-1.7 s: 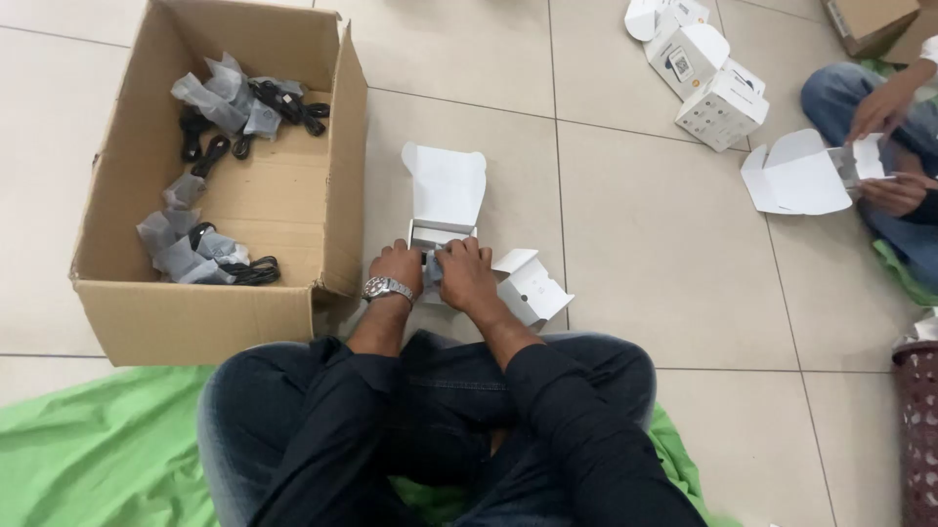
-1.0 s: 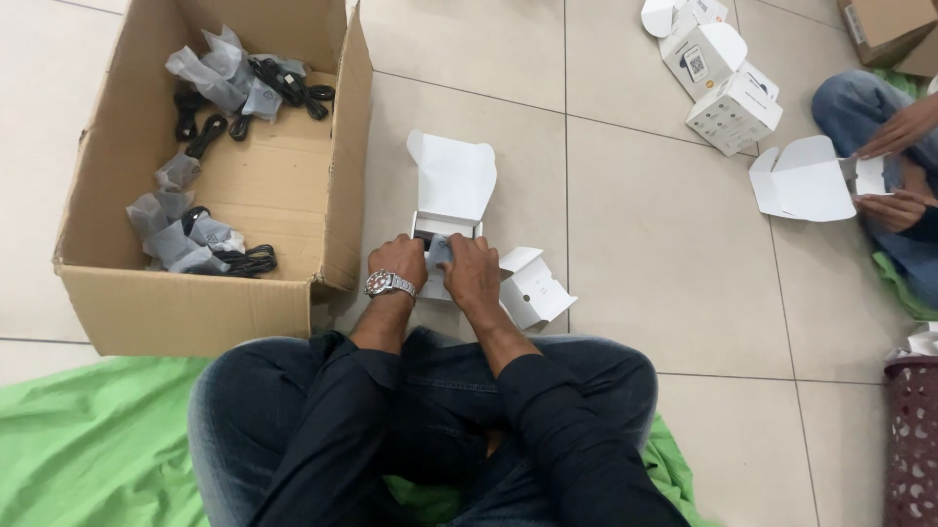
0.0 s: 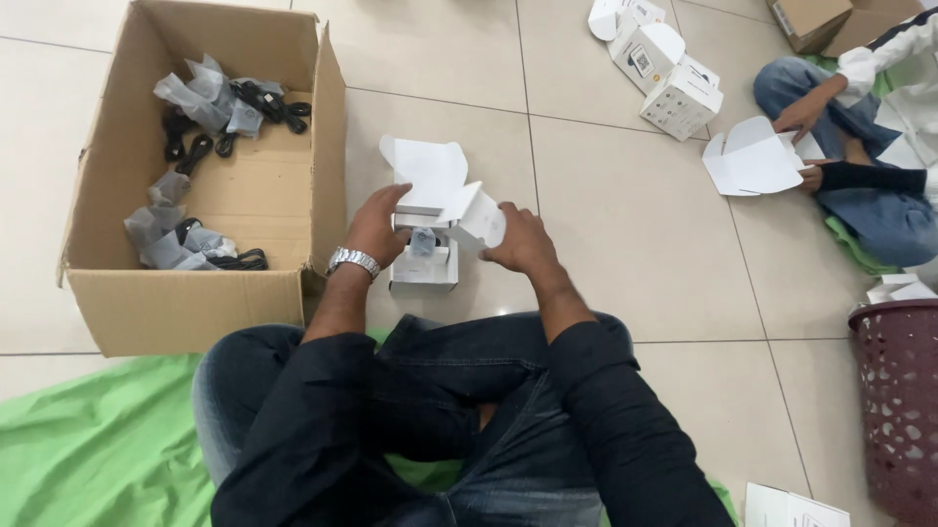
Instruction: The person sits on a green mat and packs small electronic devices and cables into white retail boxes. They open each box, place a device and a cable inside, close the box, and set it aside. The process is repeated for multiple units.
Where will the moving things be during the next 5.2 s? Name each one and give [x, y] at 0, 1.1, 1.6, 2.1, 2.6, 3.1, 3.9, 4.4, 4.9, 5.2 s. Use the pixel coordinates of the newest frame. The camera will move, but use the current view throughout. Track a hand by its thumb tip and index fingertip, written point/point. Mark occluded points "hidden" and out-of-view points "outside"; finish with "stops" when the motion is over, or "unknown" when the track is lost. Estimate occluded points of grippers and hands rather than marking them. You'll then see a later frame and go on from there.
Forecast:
white cardboard insert: [472, 218] [424, 243] [422, 248] [422, 244] [423, 239] [431, 250] [431, 250] [431, 250] hidden hidden
left hand: [409, 233]/[409, 184] [400, 268]/[398, 214] [392, 261]/[397, 211] [404, 263]/[400, 212] [398, 255]/[406, 202] [403, 197]/[376, 199] [408, 238]/[402, 187] [407, 259]/[408, 209] [376, 214]/[376, 210] [416, 259]/[388, 270]
right hand: [485, 259]/[509, 211] [438, 273]/[433, 219] [434, 280]/[430, 223] [437, 272]/[437, 235] [439, 268]/[439, 212] [462, 195]/[493, 187] [463, 246]/[469, 189] [463, 267]/[469, 215] [500, 238]/[485, 217] [467, 257]/[479, 251]

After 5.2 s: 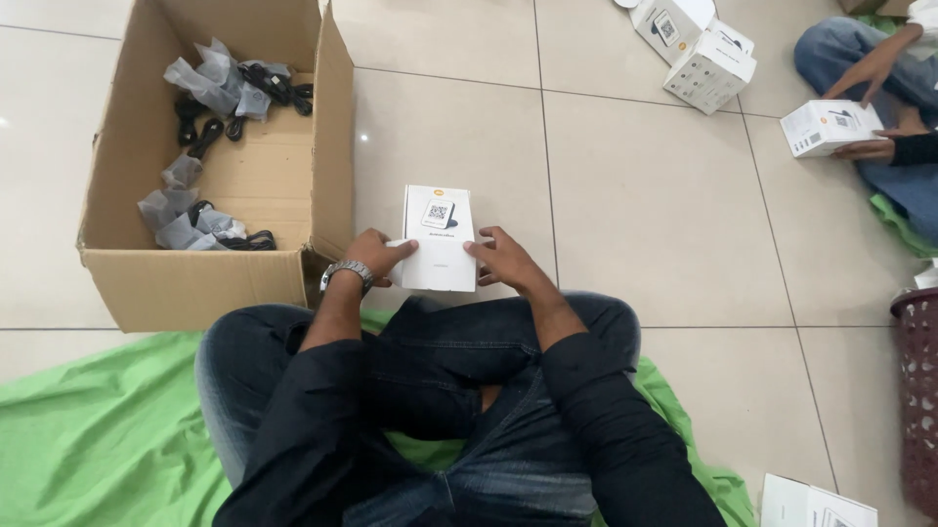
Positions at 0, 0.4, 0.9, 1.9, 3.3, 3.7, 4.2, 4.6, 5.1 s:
white retail box: [438, 239] [438, 245] [433, 241] [434, 230] [38, 289] stops
white retail box: hidden hidden hidden hidden [708, 428] [708, 428] [607, 218] [434, 206] [426, 235]
left hand: [415, 245]/[389, 256] [417, 264]/[410, 282] [410, 262]/[397, 261] [412, 220]/[396, 213] [266, 233]/[277, 222] [659, 367]/[653, 356] [609, 243]/[574, 199] [417, 202]/[392, 184] [397, 197]/[384, 207]
right hand: [467, 242]/[481, 235] [461, 261]/[467, 254] [457, 261]/[455, 258] [465, 217]/[463, 204] [310, 290]/[280, 270] [692, 401]/[768, 414] [613, 238]/[648, 195] [472, 194]/[484, 183] [469, 219]/[462, 227]

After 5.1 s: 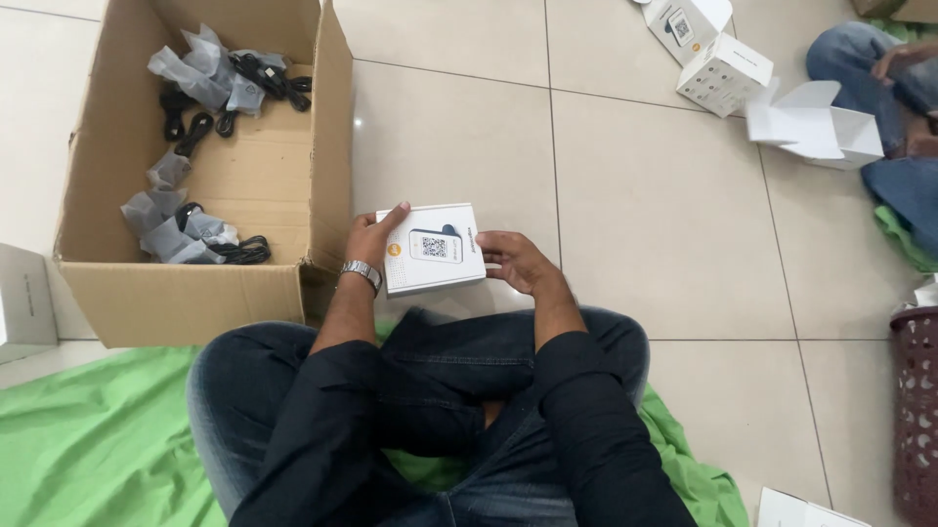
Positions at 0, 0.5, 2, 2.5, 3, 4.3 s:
white retail box: [432, 247] [453, 226] [437, 234] [443, 238] [448, 241] [458, 233]
white cardboard insert: hidden hidden [518, 241] [540, 250] stops
black cable with plastic-wrapped adapter: [179, 154] [179, 154] [179, 154] [179, 154] [179, 154] [282, 132]
left hand: [403, 206]/[388, 214] [415, 218]/[383, 200] [407, 256]/[391, 204] [403, 250]/[400, 251] [432, 212]/[404, 202] [274, 162]/[286, 124]
right hand: [479, 235]/[469, 240] [491, 242]/[497, 235] [511, 260]/[531, 231] [450, 261]/[452, 240] [453, 268]/[451, 242] [308, 103]/[323, 82]

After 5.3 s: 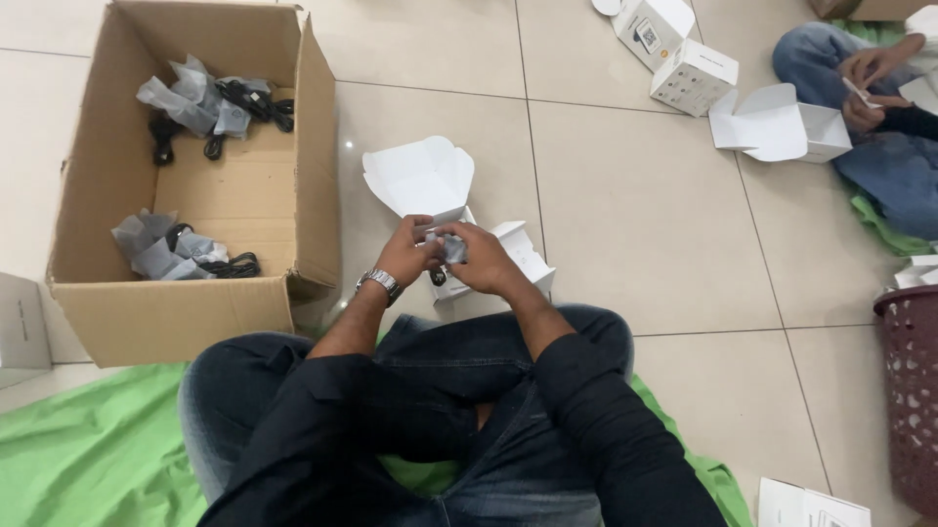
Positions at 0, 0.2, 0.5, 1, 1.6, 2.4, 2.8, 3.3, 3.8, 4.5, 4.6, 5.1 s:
white cardboard insert: [523, 258] [523, 258] [523, 258] [523, 258] [523, 258] [523, 258] [523, 258] [523, 258] [523, 258] [517, 266] [517, 244] [440, 246]
black cable with plastic-wrapped adapter: [447, 253] [472, 241] [486, 243] [466, 255] [464, 259] [456, 262] [444, 275] [441, 273] [435, 265] [441, 258] [441, 258] hidden
left hand: [442, 242]/[430, 223] [452, 266]/[445, 246] [449, 275]/[446, 276] [441, 280]/[436, 263] [461, 274]/[452, 252] [462, 272]/[446, 243] [439, 299]/[427, 260] [423, 282]/[420, 272] [419, 268]/[417, 267] [413, 268]/[419, 261] [414, 270]/[419, 258] [415, 271]/[418, 204]
right hand: [445, 268]/[437, 232] [482, 249]/[482, 229] [494, 244]/[495, 240] [476, 259]/[483, 242] [467, 259]/[470, 250] [463, 286]/[458, 249] [463, 287]/[447, 264] [458, 272]/[442, 253] [451, 263]/[441, 251] [516, 298]/[544, 267] [516, 278]/[543, 250] [466, 273]/[447, 220]

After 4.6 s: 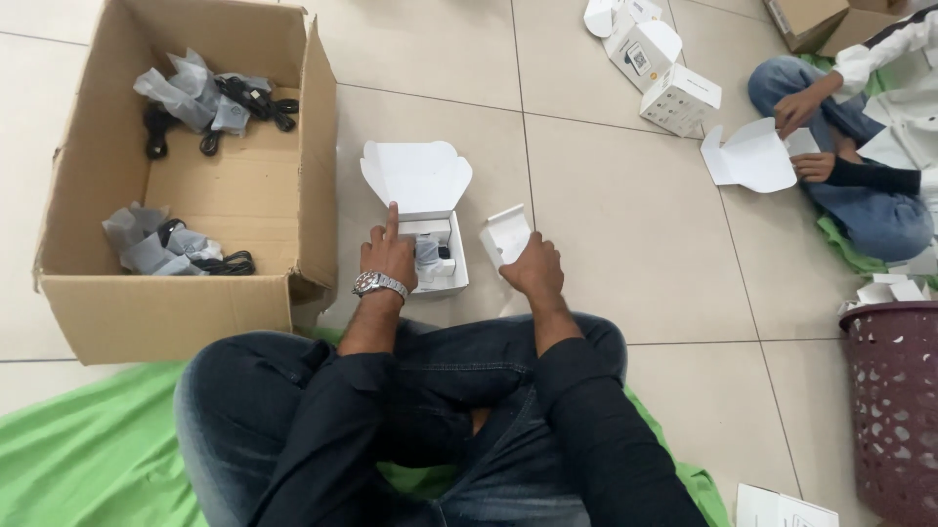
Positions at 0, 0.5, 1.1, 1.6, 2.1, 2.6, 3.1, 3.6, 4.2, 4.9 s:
white cardboard insert: [507, 240] [432, 239] [433, 240] [425, 244] [421, 241] [422, 248] [430, 255] [430, 255] [430, 255] hidden
left hand: [404, 263]/[409, 251] [405, 263]/[411, 196] [415, 272]/[412, 212] [416, 276]/[400, 226] [407, 255]/[393, 203] [407, 229]/[346, 178] [353, 158]/[360, 169] [404, 226]/[395, 194] [407, 261]/[413, 207] [404, 241]/[388, 254]
right hand: [505, 274]/[532, 248] [456, 267]/[438, 214] [460, 270]/[437, 219] [462, 263]/[427, 232] [451, 269]/[430, 224] [443, 272]/[432, 202] [469, 149]/[456, 167] [468, 235]/[478, 221] [468, 265]/[466, 229] [470, 246]/[468, 252]

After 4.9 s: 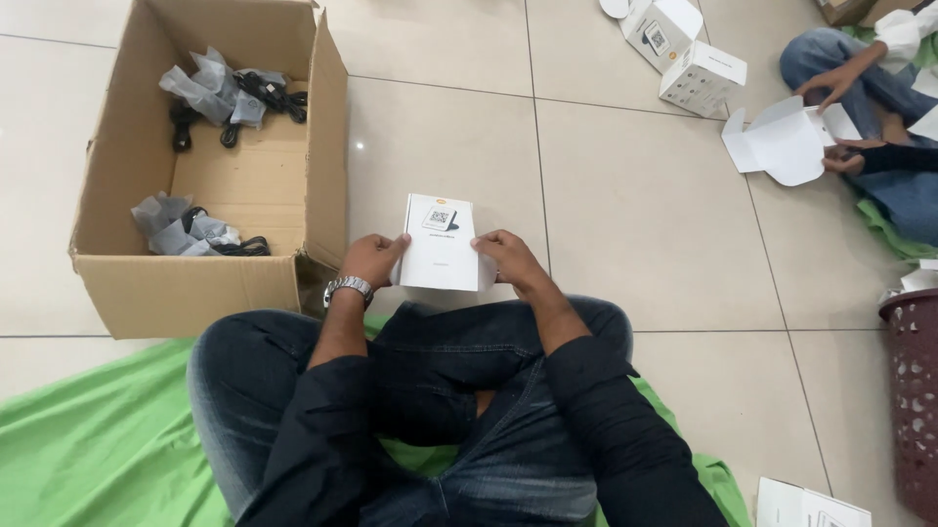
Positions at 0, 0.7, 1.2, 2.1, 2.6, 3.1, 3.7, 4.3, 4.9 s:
white retail box: [441, 243] [443, 233] [443, 227] [438, 237] [435, 237] [431, 226] [268, 157] outside outside
left hand: [409, 233]/[395, 247] [412, 249]/[407, 264] [415, 234]/[403, 257] [412, 225]/[396, 237] [411, 225]/[396, 228] [407, 224]/[393, 224] [268, 185]/[224, 169] outside [275, 303]/[290, 286]
right hand: [474, 238]/[474, 244] [472, 248]/[471, 246] [479, 229]/[475, 245] [472, 221]/[472, 245] [462, 236]/[469, 223] [457, 231]/[460, 209] [346, 193]/[366, 138] [49, 313]/[62, 261] [346, 312]/[327, 306]

